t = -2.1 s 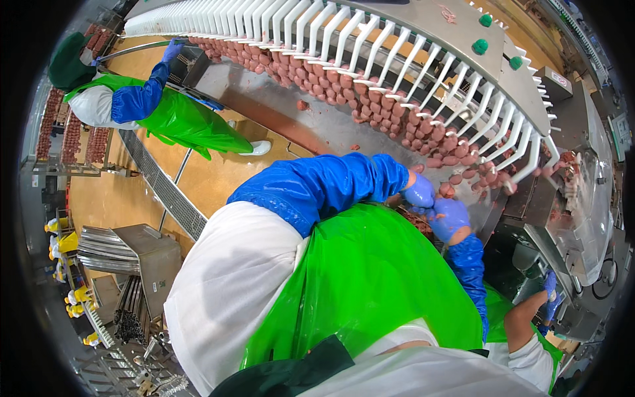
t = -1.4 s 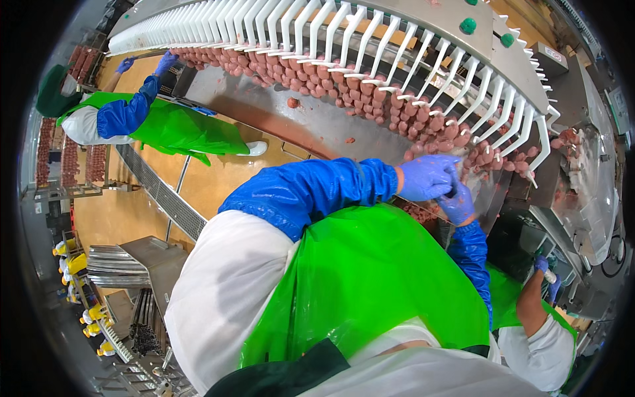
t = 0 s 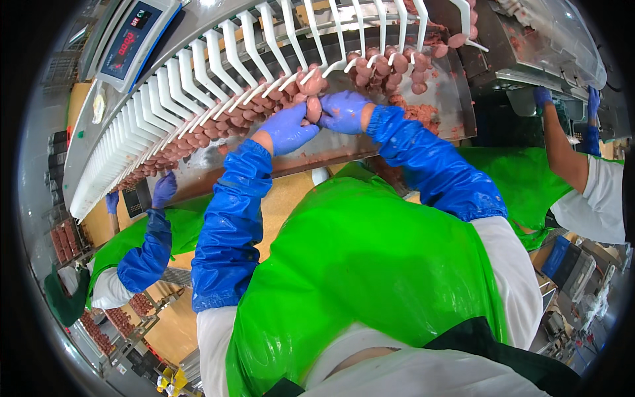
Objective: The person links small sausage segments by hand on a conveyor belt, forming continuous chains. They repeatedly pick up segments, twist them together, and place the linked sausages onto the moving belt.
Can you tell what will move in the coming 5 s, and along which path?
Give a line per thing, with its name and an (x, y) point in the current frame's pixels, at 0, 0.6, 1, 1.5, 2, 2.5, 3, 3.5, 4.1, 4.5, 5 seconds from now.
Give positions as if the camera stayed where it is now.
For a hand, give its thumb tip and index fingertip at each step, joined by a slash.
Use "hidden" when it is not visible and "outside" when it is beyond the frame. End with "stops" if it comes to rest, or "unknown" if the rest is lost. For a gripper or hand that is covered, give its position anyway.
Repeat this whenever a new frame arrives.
short string of pink sausages: hidden hidden hidden hidden hidden (332, 123) (324, 102) (352, 140) (334, 117) (314, 121) (315, 107)
very long looped sausage chain: (233, 124) (222, 128) (213, 132) stops
left hand: (314, 128)/(307, 126) (329, 151)/(319, 142) (327, 146)/(324, 128) (359, 163)/(364, 154) (367, 146)/(362, 146) (352, 166)/(356, 167) (324, 89)/(339, 89) (291, 109)/(302, 111) (340, 126)/(347, 120) (315, 120)/(323, 124) (311, 111)/(308, 98)
right hand: (319, 126)/(320, 122) (332, 121)/(326, 120) (366, 105)/(369, 98) (342, 144)/(345, 135) (372, 138)/(374, 131) (336, 122)/(327, 127) (332, 139)/(333, 140) (420, 142)/(420, 140) (359, 147)/(342, 119) (334, 121)/(308, 104) (330, 117)/(311, 100)

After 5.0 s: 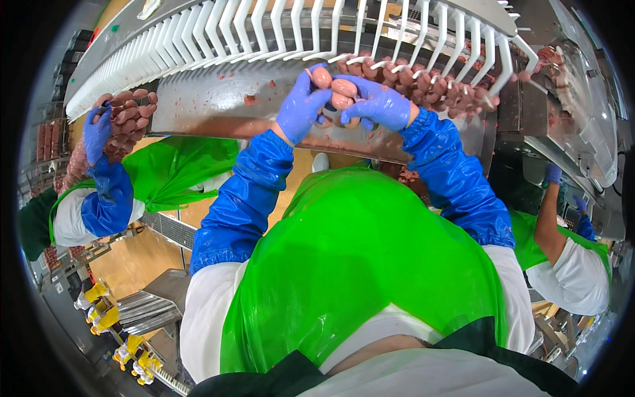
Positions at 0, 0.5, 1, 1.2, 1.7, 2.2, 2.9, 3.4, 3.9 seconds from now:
short string of pink sausages: (335, 94) (323, 99) (277, 104) (285, 109) (305, 121) (328, 135) hidden hidden hidden
long looped sausage chain: (422, 87) (422, 87) (422, 87) (422, 87) (422, 87) (422, 87) (408, 88) (385, 84) (387, 82)
left hand: (329, 96)/(331, 82) (311, 94)/(323, 93) (313, 117)/(316, 118) (324, 113)/(324, 117) (306, 92)/(309, 102) (324, 121)/(322, 117) (329, 75)/(329, 80) (303, 108)/(307, 112) (297, 105)/(310, 90)
right hand: (347, 110)/(333, 86) (335, 99)/(323, 81) (316, 119)/(321, 116) (331, 114)/(334, 110) (314, 106)/(312, 104) (326, 117)/(332, 121) unknown

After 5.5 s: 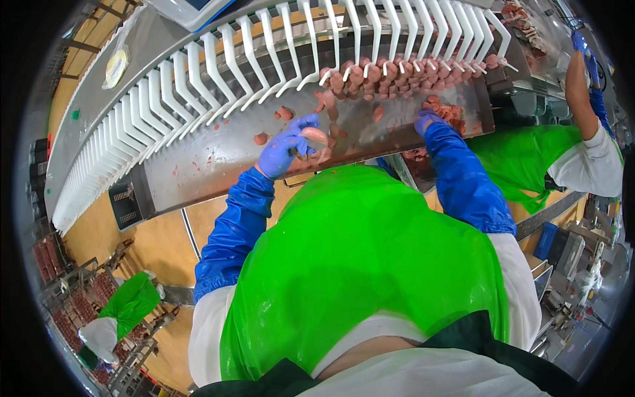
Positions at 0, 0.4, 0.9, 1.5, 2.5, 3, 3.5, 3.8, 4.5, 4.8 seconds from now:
long looped sausage chain: (392, 79) (398, 75) (408, 70) (400, 76) (402, 68) (402, 68) (402, 68) (423, 68) (436, 66) (433, 71)
left hand: (308, 137)/(316, 143) (321, 109)/(331, 112) (344, 103)/(338, 84) (334, 121)/(332, 118) (268, 158)/(263, 148) (265, 201)/(260, 194) (335, 152)/(328, 142) (466, 130)/(464, 111) (492, 118)/(487, 124) (486, 115)/(478, 125)
right hand: (407, 117)/(409, 113) (347, 88)/(340, 78) (358, 76)/(350, 70) (330, 80)/(314, 81) (498, 75)/(493, 69) (482, 19)/(481, 17) (463, 85)/(460, 81) (460, 119)/(453, 107) (487, 114)/(485, 106) (459, 108)/(454, 104)

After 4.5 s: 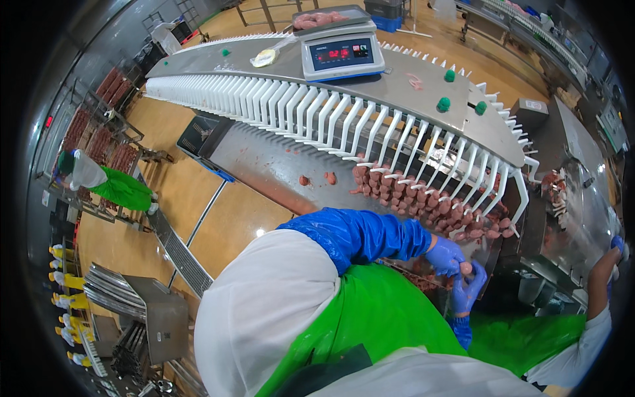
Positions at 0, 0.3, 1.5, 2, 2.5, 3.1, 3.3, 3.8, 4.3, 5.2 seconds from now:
heap of raw meat scraps: (439, 263) (439, 263) (439, 263) hidden hidden (437, 257) (432, 259) (425, 257) (409, 268) (403, 264)
left hand: (457, 271)/(453, 276) (451, 263)/(442, 269) (442, 252)/(439, 249) (440, 267)/(444, 259) (428, 259)/(432, 256) (381, 245)/(388, 240) (356, 238)/(361, 233) (314, 208)/(315, 201) (312, 180)/(311, 181) (383, 262)/(383, 241)
right hand: (461, 271)/(465, 266) (448, 262)/(447, 258) (455, 251)/(452, 244) (448, 255)/(444, 250) (452, 246)/(447, 243) (452, 267)/(462, 268) (436, 262)/(443, 257) (424, 259)/(431, 257) (477, 249)/(490, 255) (429, 254)/(436, 249)

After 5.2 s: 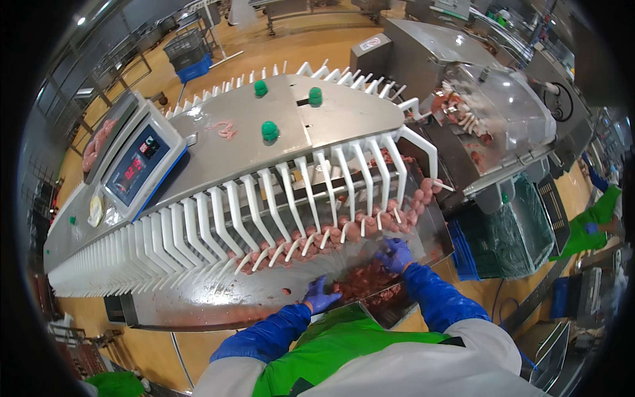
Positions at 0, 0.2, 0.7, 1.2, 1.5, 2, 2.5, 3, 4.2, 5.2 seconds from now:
heap of raw meat scraps: (359, 280) (354, 274) (361, 279) (363, 297) (391, 284) stops
left hand: (342, 297)/(325, 278) (363, 284)/(345, 268) (360, 289)/(351, 272) (349, 309)/(352, 283) (324, 279)/(326, 262) (294, 287)/(282, 276) (365, 281)/(366, 282) (377, 277)/(382, 261) outside (296, 319)/(294, 310)
right hand: (373, 262)/(375, 251) (364, 266)/(363, 261) (367, 278)/(368, 271) (384, 283)/(370, 284) (437, 284)/(426, 282) (423, 349)/(421, 349) (425, 371)/(425, 370) outside outside outside

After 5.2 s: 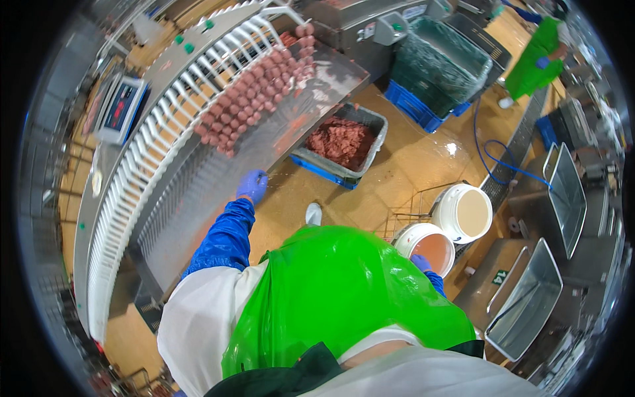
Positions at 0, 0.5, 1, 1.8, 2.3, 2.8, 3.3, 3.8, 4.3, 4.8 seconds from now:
left hand: (265, 179)/(262, 175) (208, 214)/(206, 212) (134, 167)/(138, 162) (225, 189)/(226, 187) (225, 200)/(223, 201) (228, 217)/(221, 214) (201, 232)/(195, 227) (198, 240)/(194, 237) (198, 247)/(195, 247) (217, 267)/(216, 268)
right hand: (412, 256)/(410, 257) (441, 239)/(439, 242) (434, 229)/(436, 225) (422, 212)/(421, 215) (453, 214)/(451, 215) (449, 199)/(448, 201) (409, 182)/(410, 184) (378, 172)/(381, 173) (343, 53)/(340, 54) (308, 21)/(304, 19)

